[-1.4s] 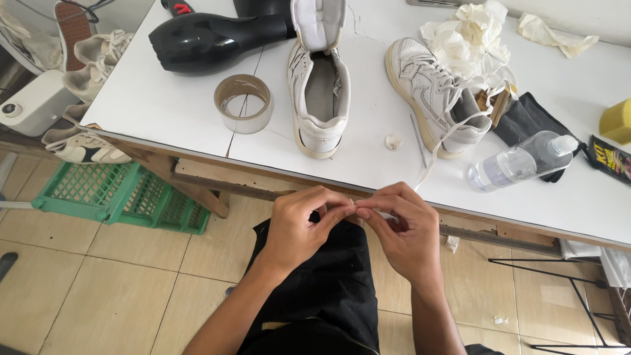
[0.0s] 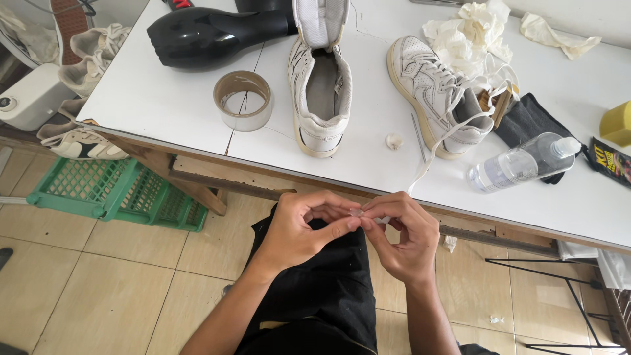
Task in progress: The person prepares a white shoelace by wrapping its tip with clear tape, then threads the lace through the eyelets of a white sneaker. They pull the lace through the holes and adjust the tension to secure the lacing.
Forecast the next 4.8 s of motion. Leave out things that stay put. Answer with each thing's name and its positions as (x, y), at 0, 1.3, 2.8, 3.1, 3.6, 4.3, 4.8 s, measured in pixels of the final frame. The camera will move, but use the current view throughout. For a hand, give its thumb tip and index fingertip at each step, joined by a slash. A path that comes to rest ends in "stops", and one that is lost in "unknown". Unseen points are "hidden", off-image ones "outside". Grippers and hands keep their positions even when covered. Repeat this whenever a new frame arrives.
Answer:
left hand: (360, 227)/(359, 208) (354, 207)/(347, 187) (341, 212)/(346, 222) (347, 216)/(347, 228) (355, 226)/(357, 222) (357, 215)/(357, 216) (359, 219)/(346, 219)
right hand: (361, 214)/(364, 217) (361, 203)/(356, 202) (342, 220)/(349, 220) (350, 221)/(355, 219) (358, 220)/(365, 216) (363, 217)/(364, 216) (357, 217)/(365, 214)

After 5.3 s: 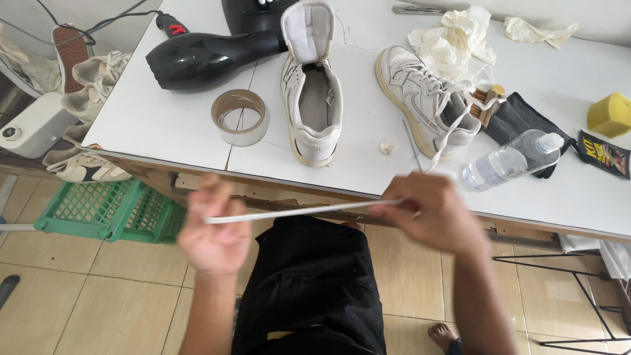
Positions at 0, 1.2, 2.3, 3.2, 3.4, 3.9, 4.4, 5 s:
white shoelace: (365, 204) (386, 155) (351, 208) (328, 219) (331, 220) (327, 222) (318, 220) (317, 224)
white sneaker with open eyelets: (312, 99) (312, 99) (312, 99) (348, 115) (348, 115) (348, 146) (346, 148) (348, 151)
left hand: (200, 202)/(207, 187) (322, 213)/(323, 225) (325, 262)/(315, 278) (318, 150)/(298, 145) (307, 133)/(318, 124) (306, 129)/(324, 131) (330, 145)/(359, 126) (351, 135)/(359, 124)
right hand: (371, 208)/(381, 206) (457, 54)/(530, 68) (393, 118)/(427, 133) (464, 160)/(446, 180) (410, 155)/(423, 137) (357, 168)/(380, 140) (363, 158)/(365, 148) (381, 165)/(376, 157)

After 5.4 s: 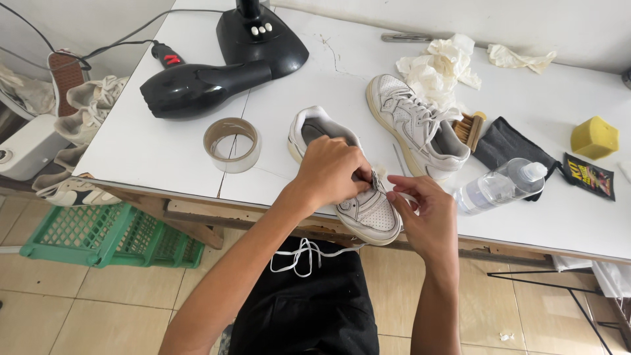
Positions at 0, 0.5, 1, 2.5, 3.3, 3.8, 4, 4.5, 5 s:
white shoelace: (315, 252) (316, 248) (317, 246) (317, 251) (348, 137) (338, 246) (341, 221) (367, 244) (369, 253)
left hand: (366, 184)/(365, 182) (368, 187)/(367, 182) (368, 187)/(369, 182) (362, 195)/(351, 187) (317, 96)/(318, 90) (362, 226)/(358, 232) (341, 229)/(340, 240) (326, 272)/(329, 290) (337, 273)/(341, 286)
right hand: (387, 193)/(391, 179) (388, 188)/(382, 183) (381, 179)/(396, 172) (370, 198)/(373, 181) (367, 195)/(375, 191) (318, 297)/(312, 273) (367, 244)/(364, 229) (397, 211)/(407, 212) (396, 241)/(396, 228)

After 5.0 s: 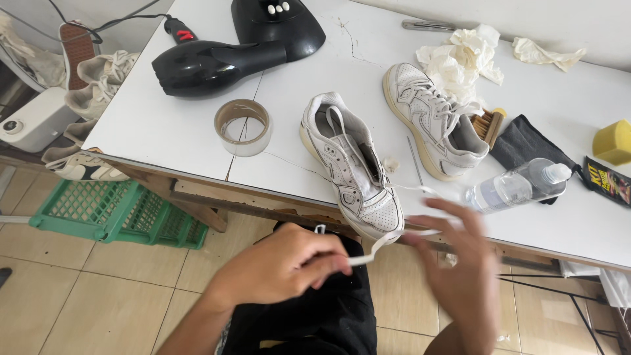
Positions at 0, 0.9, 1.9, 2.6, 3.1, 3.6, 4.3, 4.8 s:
white shoelace: (380, 245) (398, 249) (372, 253) (370, 270) (372, 260) (357, 276) (360, 275) (360, 263)
left hand: (346, 263)/(349, 276) (332, 260)/(325, 270) (323, 248)/(325, 249) (359, 271)/(353, 245) (363, 252)/(355, 242) (369, 254)/(361, 232) (368, 259)/(373, 245) (366, 243)/(368, 246)
right hand: (407, 234)/(408, 221) (462, 233)/(467, 242) (404, 260)/(404, 269) (346, 275)/(349, 260) (364, 262)/(371, 253) (370, 255)/(374, 250) (371, 256)/(374, 250) (380, 246)/(378, 247)

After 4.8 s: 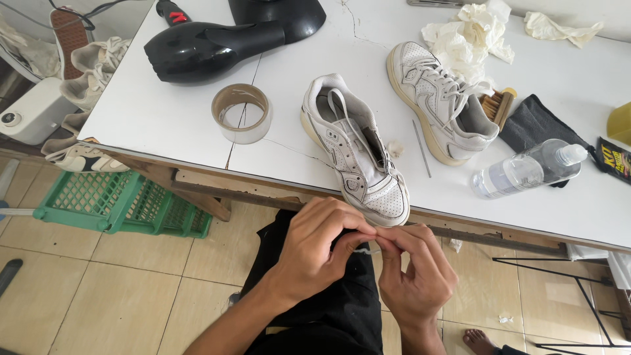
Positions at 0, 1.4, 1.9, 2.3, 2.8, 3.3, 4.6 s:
white shoelace: (363, 248) (378, 231) (376, 228) (369, 224) (357, 225) (356, 232) (352, 232)
left hand: (368, 228)/(370, 231) (390, 178)/(386, 182) (395, 173)/(390, 176) (381, 161)/(375, 173) (370, 166)/(377, 176) (371, 171)/(374, 175) (372, 168)/(379, 175)
right hand: (383, 230)/(381, 232) (391, 183)/(391, 182) (396, 169)/(392, 167) (384, 193)/(380, 193) (382, 196)/(376, 189) (374, 191)/(368, 191) (375, 192)/(371, 193)

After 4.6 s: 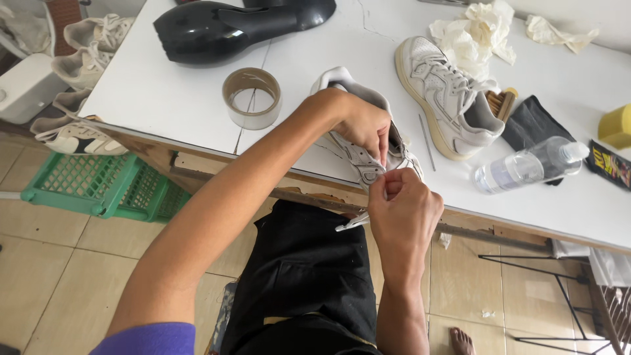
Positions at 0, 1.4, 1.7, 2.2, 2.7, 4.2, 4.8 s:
white shoelace: (359, 220) (385, 197) (382, 199) (384, 211) (389, 208) (408, 214) (398, 196)
left hand: (379, 159)/(385, 166) (377, 161)/(385, 165) (378, 161)/(386, 164) (404, 143)/(391, 144) (405, 204)/(408, 191) (420, 178)/(408, 171) (372, 168)/(382, 172)
right hand: (384, 181)/(379, 182) (388, 176)/(385, 180) (388, 181)/(387, 183) (396, 186)/(398, 184) (399, 198)/(412, 193) (417, 176)/(414, 179) (396, 182)/(391, 189)

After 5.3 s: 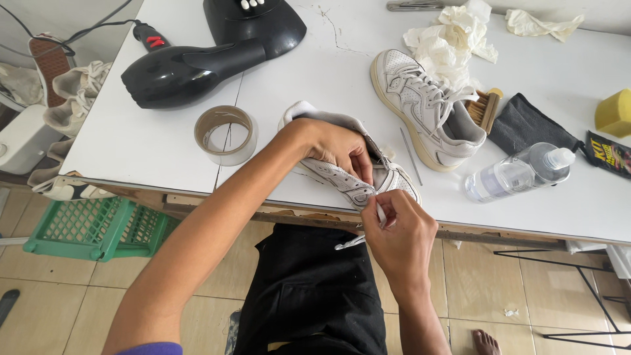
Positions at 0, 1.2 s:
white shoelace: (380, 214) (361, 238)

